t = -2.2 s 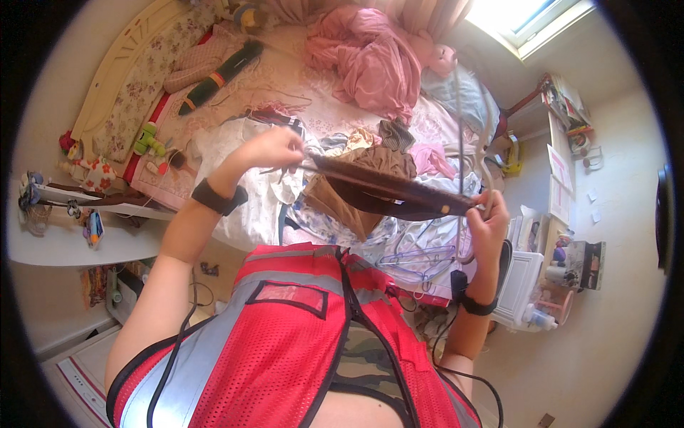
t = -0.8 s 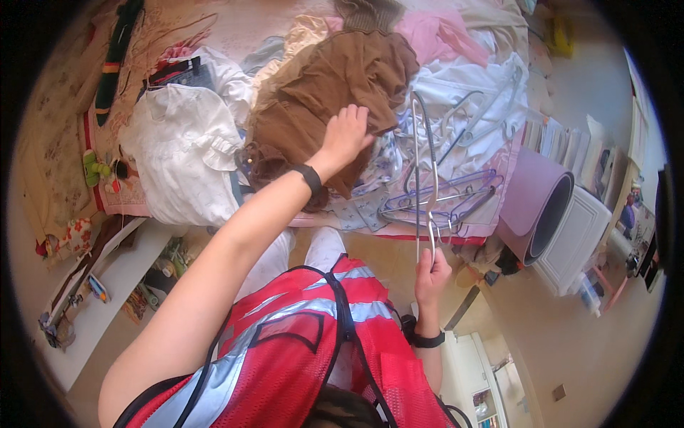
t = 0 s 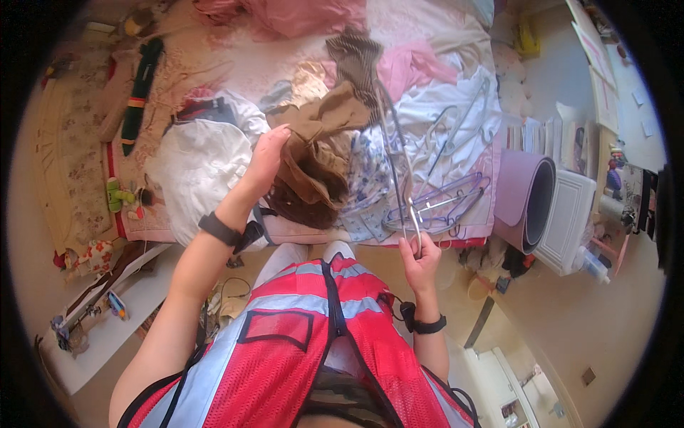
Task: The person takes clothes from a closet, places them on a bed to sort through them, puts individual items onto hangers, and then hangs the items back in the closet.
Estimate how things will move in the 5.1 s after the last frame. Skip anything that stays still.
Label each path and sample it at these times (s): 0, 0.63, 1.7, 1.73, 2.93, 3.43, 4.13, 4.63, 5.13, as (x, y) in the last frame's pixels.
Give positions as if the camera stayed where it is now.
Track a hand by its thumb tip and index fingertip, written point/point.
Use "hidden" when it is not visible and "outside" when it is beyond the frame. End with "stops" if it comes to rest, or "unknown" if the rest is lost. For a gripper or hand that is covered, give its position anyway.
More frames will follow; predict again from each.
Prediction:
light brown shorts: (315, 144) (250, 196) (249, 293) (242, 289) (180, 306) (143, 324) (128, 293) (164, 323) (162, 324)
white and gray hanger: (400, 171) (413, 59) hidden hidden (258, 344) outside hidden (101, 388) (83, 389)
left hand: (289, 129)/(304, 128) (76, 249)/(96, 234) (132, 259)/(149, 220) (125, 250)/(141, 211) (169, 316)/(137, 275) (87, 298)/(63, 265) (28, 292)/(25, 272) (70, 279)/(59, 270) (63, 291)/(59, 269)
right hand: (401, 238)/(412, 250) (344, 217)/(370, 206) (484, 372)/(485, 372) (507, 378)/(496, 370) (327, 313)/(362, 315) (368, 423)/outside (358, 281)/(352, 277) (450, 330)/(445, 356) (354, 422)/outside

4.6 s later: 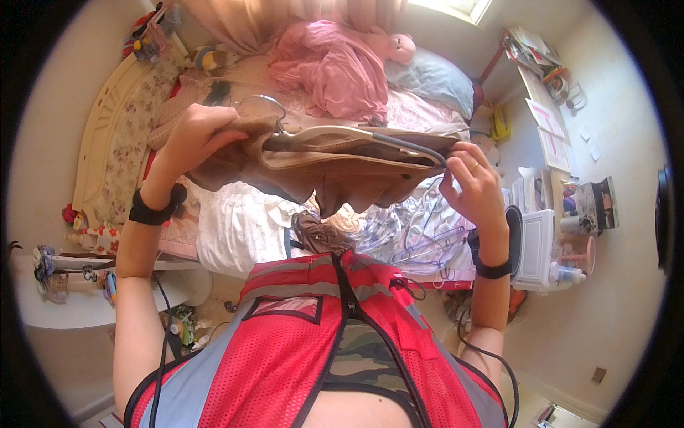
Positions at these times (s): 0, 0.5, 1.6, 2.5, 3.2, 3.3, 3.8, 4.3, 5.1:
light brown shorts: (326, 171) (336, 163) (352, 238) (353, 217) (346, 226) (347, 225) (353, 225) (359, 231) (350, 199)
white and gray hanger: (326, 136) (340, 117) (355, 234) (362, 201) (373, 182) stops
dark brown drawstring garment: (324, 231) (324, 231) (324, 231) (324, 231) (324, 231) (324, 231) (304, 216) (305, 225) (296, 184)
left hand: (241, 135)/(228, 127) (269, 121)/(260, 117) (286, 244)/(277, 238) (309, 215)/(304, 202) (299, 249)/(289, 241) (295, 246)/(286, 239) (314, 237)/(298, 233) (306, 241)/(305, 243) (287, 232)/(290, 220)
right hand: (452, 175)/(452, 168) (436, 131)/(451, 120) (413, 241)/(420, 232) (395, 199)/(400, 192) (354, 227)/(352, 220) (362, 226)/(360, 220) (371, 227)/(372, 223) (376, 201)/(374, 199) (333, 227)/(326, 196)

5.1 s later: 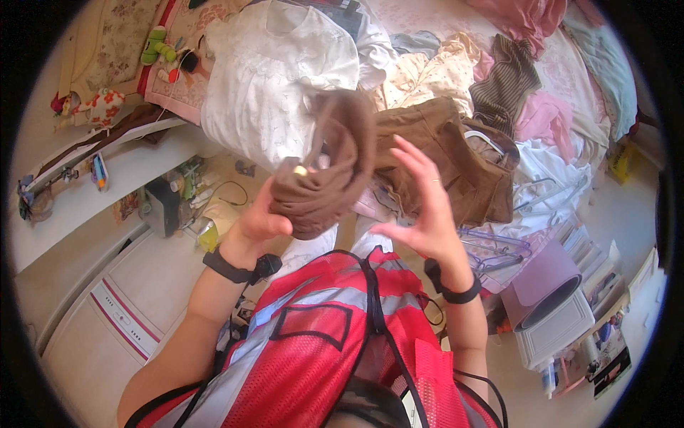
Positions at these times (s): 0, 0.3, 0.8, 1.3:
dark brown drawstring garment: (326, 171) (360, 211) (443, 216) (444, 200)
left hand: (284, 230)/(313, 166) (318, 221)/(313, 175) (370, 201)/(370, 183) (357, 189)/(363, 176)
right hand: (381, 220)/(400, 157) (416, 230)/(429, 220) (483, 253)/(485, 242) (503, 230)/(510, 228)

